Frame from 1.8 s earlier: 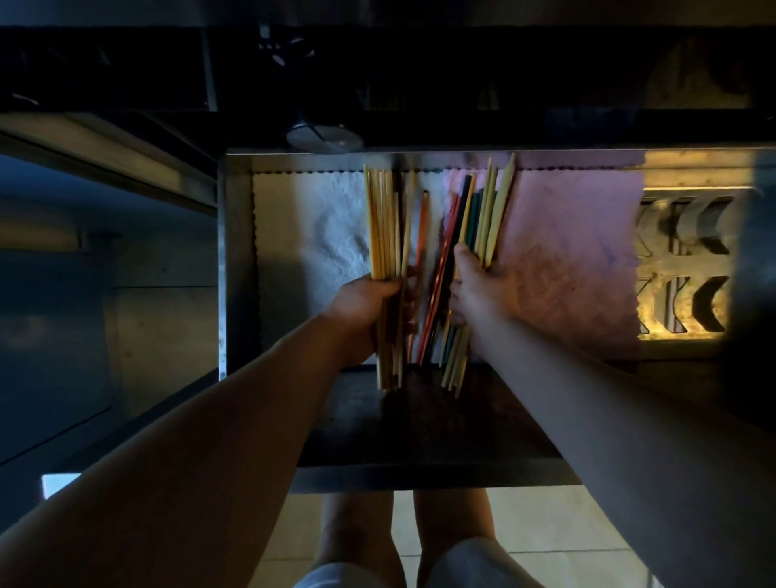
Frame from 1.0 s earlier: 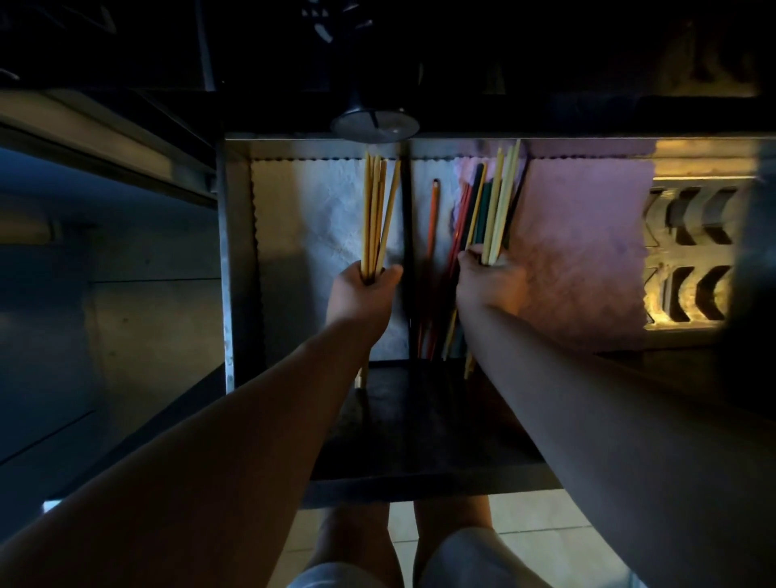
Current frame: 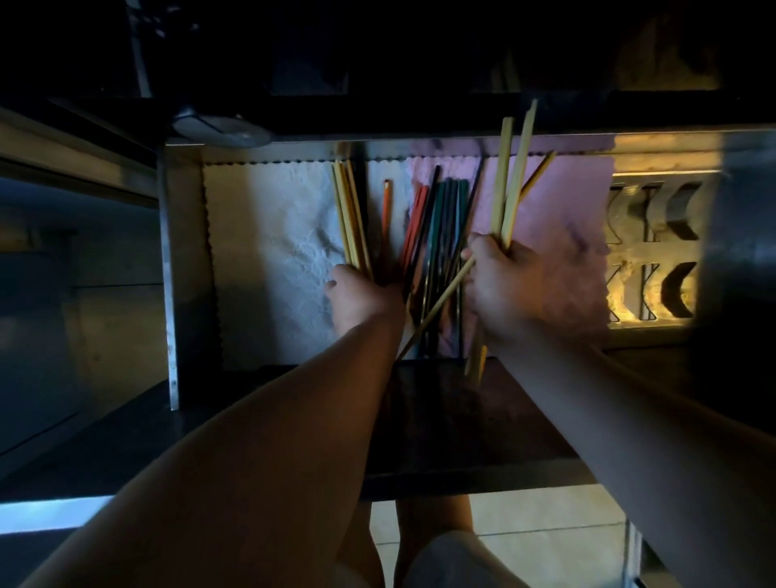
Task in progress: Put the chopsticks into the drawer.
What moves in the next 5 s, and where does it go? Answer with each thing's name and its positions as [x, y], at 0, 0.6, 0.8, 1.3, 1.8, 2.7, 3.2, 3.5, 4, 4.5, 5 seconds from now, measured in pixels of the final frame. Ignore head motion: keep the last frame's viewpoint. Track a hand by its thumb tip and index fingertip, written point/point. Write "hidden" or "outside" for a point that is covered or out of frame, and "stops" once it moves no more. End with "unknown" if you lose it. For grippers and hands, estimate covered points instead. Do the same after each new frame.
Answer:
bunch of golden-brown wooden chopsticks: [361, 267] [377, 273] [383, 275] [297, 293] [259, 280] [251, 264] [244, 266] [242, 265] [242, 264] [231, 263] [234, 263]
bunch of pale bamboo chopsticks: [498, 246] [518, 252] [514, 255] [402, 268] [326, 267] [303, 260] [301, 261] [303, 259] [307, 260] [283, 262] [273, 262]
left hand: [399, 274]/[358, 275] [406, 279]/[395, 276] [414, 285]/[409, 280] [307, 279]/[326, 291] [280, 290]/[273, 279] [271, 304]/[249, 235] [270, 325]/[248, 250] [274, 330]/[257, 251] [288, 303]/[285, 272] [270, 288]/[275, 261] [268, 276]/[270, 253]
right hand: [470, 242]/[465, 260] [492, 241]/[483, 259] [489, 236]/[484, 268] [376, 252]/[364, 267] [293, 260]/[301, 266] [312, 264]/[322, 243] [309, 274]/[312, 249] [310, 269]/[315, 241] [306, 264]/[311, 238] [282, 246]/[288, 229] [292, 244]/[288, 232]

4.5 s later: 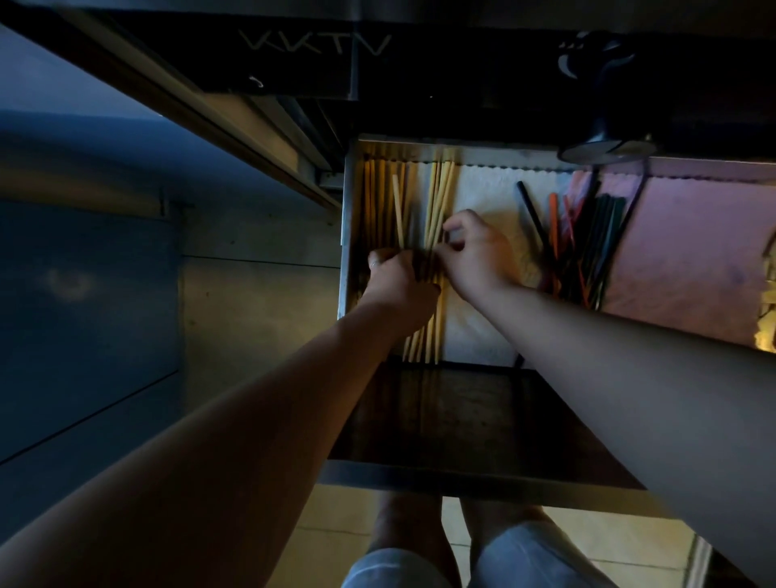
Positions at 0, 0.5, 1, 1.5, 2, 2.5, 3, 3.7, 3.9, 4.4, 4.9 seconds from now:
pair of black chopsticks: [552, 264] [552, 264] [552, 264] [552, 264] [552, 264] [552, 264] [552, 264] [557, 277] [547, 272] [515, 268] [546, 270]
pair of black chopsticks: [604, 267] [604, 267] [604, 267] [604, 267] [604, 267] [604, 267] [604, 267] [598, 276] [605, 275] [616, 273] [657, 279]
left hand: [426, 284]/[425, 258] [436, 273]/[432, 251] [448, 299]/[452, 258] [409, 304]/[428, 241] [410, 315]/[443, 247] [411, 313]/[424, 243] [415, 315]/[429, 252] [581, 312]/[549, 284] [580, 290]/[551, 285] [541, 272]/[533, 277] [588, 280]/[573, 277]
right hand: [436, 245]/[440, 228] [447, 244]/[439, 231] [474, 252]/[462, 244] [457, 257]/[451, 244] [453, 259]/[448, 246] [453, 258]/[451, 238] [467, 265]/[466, 245] [611, 312]/[595, 288] [611, 311]/[605, 294] [610, 302]/[613, 314] [667, 304]/[644, 305]

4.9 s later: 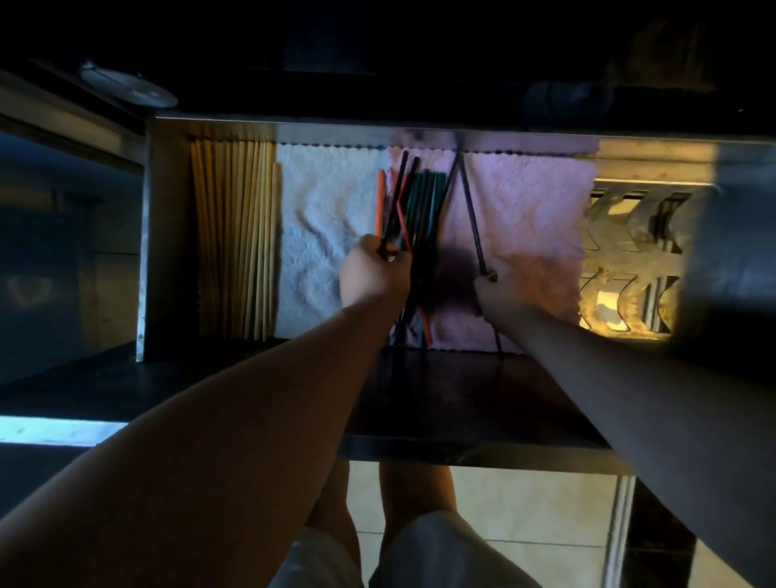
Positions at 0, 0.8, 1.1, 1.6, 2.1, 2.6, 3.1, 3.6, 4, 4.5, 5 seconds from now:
pair of black chopsticks: [384, 246] [388, 253] [353, 251] [352, 255] [356, 254] [359, 256] [359, 255] [317, 248] [285, 252] [281, 244] [280, 241]
pair of black chopsticks: [479, 251] [480, 259] [462, 254] [456, 253] [443, 251] [441, 248] [446, 251] [396, 250] [328, 254] [305, 243] [292, 242]
red chopstick: [412, 258] [412, 258] [450, 254] stops
left hand: [403, 252]/[394, 250] [393, 252]/[382, 259] [357, 251]/[356, 253] [367, 267]/[368, 265] [381, 269]/[376, 271] [388, 266]/[385, 271] [385, 269]/[386, 273] [312, 248]/[330, 247] [298, 271]/[295, 252] [273, 275]/[276, 260] [265, 275]/[260, 259]
right hand: [473, 272]/[469, 276] [473, 262]/[467, 270] [430, 249]/[437, 255] [432, 246]/[438, 251] [414, 243]/[422, 251] [413, 241]/[421, 247] [421, 236]/[425, 247] [390, 234]/[377, 248] [314, 237]/[316, 247] [294, 243]/[312, 236] [295, 248]/[297, 248]

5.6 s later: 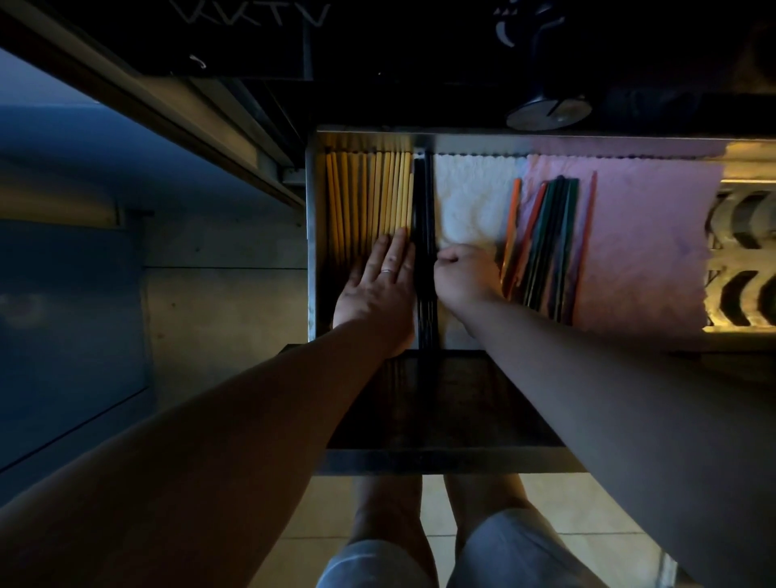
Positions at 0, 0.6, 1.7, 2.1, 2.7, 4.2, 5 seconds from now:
bunch of green and teal chopsticks: [543, 257] [543, 257] [548, 260] [534, 257] [496, 257] [534, 255] [443, 265]
pair of dark blue chopsticks: [555, 258] [555, 258] [575, 261] [571, 259] [550, 258] [615, 264] [488, 259]
left hand: [401, 297]/[409, 235] [429, 296]/[437, 237] [546, 270]/[526, 264] [538, 269]/[518, 261] [505, 254]/[508, 266] [552, 254]/[551, 262] [464, 276]/[450, 270]
right hand: [444, 255]/[436, 246] [482, 260]/[471, 252] [588, 278]/[572, 270] [588, 272]/[571, 262] [562, 240]/[567, 236] [627, 219]/[587, 253] [467, 257]/[470, 253]

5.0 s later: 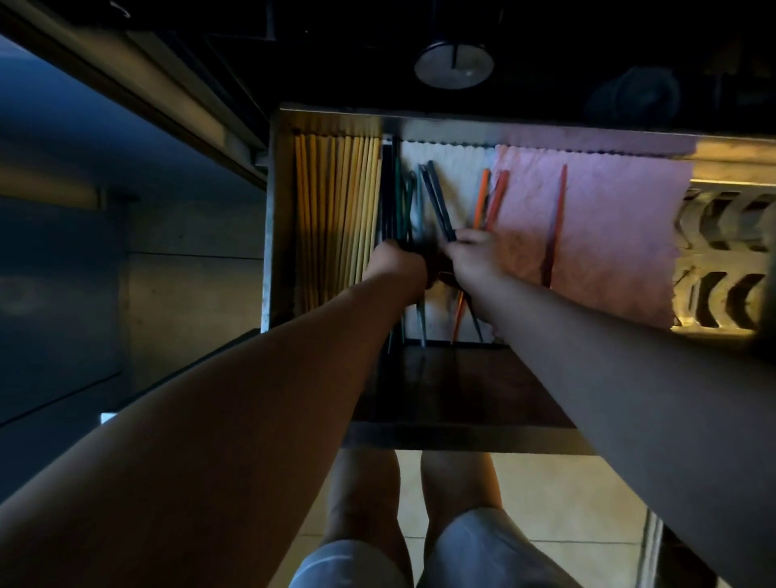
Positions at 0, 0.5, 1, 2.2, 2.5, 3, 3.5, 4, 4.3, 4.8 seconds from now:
pair of dark blue chopsticks: [453, 247] [442, 248] [440, 247] [443, 245] [443, 245] [445, 245] [442, 248] [433, 246] stops
left hand: [427, 263]/[416, 258] [419, 264]/[416, 261] [390, 290]/[411, 224] [378, 286]/[410, 232] [377, 288]/[408, 232] [395, 287]/[435, 239] [394, 289]/[432, 239] [391, 286]/[430, 236] [393, 289]/[430, 239] [396, 293]/[431, 241]
right hand: [433, 245]/[434, 240] [441, 247]/[437, 240] [445, 248]/[440, 231] [422, 223]/[430, 226] [411, 222]/[428, 229] [448, 231]/[448, 231] [435, 233]/[448, 245] [424, 238]/[434, 249] [421, 240]/[438, 242] [432, 237]/[442, 243]

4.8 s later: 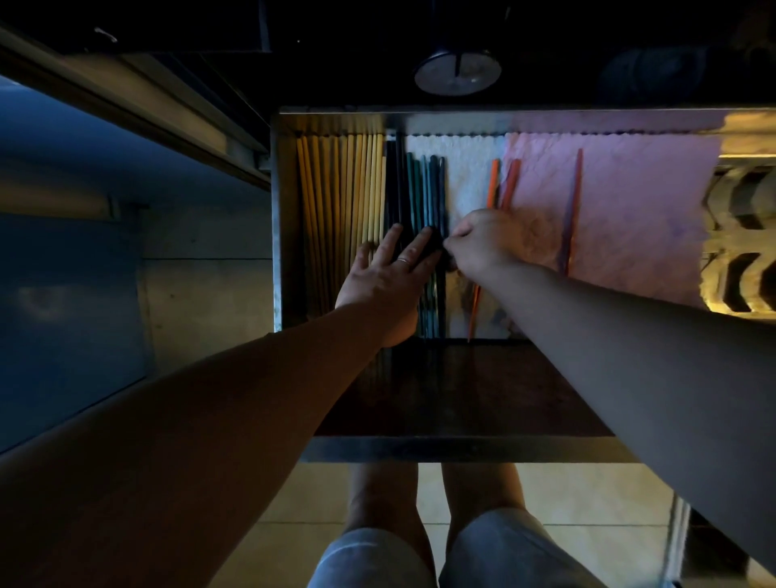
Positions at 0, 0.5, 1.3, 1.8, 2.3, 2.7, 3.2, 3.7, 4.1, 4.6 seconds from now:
orange chopsticks: [484, 249] [484, 249] [489, 248] [469, 252] [448, 251] [443, 250] [485, 250] [487, 249] [472, 246] [468, 247]
red chopstick: [496, 245] [496, 245] [495, 245] [472, 243] [460, 247] [456, 248] [456, 246] [459, 247] [448, 248] [449, 248]
red chopstick: [570, 238] [570, 238] [565, 240] [506, 245] [471, 249] [463, 249] [465, 247] [467, 247] [457, 248] [457, 248]
left hand: [408, 293]/[441, 238] [486, 286]/[495, 256] [485, 263]/[474, 239] [471, 255]/[463, 239] [449, 257]/[441, 245] [448, 255]/[434, 243] [484, 258]/[474, 257] [460, 275]/[477, 215] [441, 276]/[450, 218] [428, 289]/[455, 237]
right hand: [442, 233]/[453, 238] [549, 245]/[542, 243] [572, 236]/[572, 235] [498, 265]/[509, 268] [465, 255]/[479, 261] [473, 252]/[469, 260] [504, 260]/[500, 268] [497, 255]/[477, 254] [482, 245]/[470, 239] [491, 230]/[482, 229]

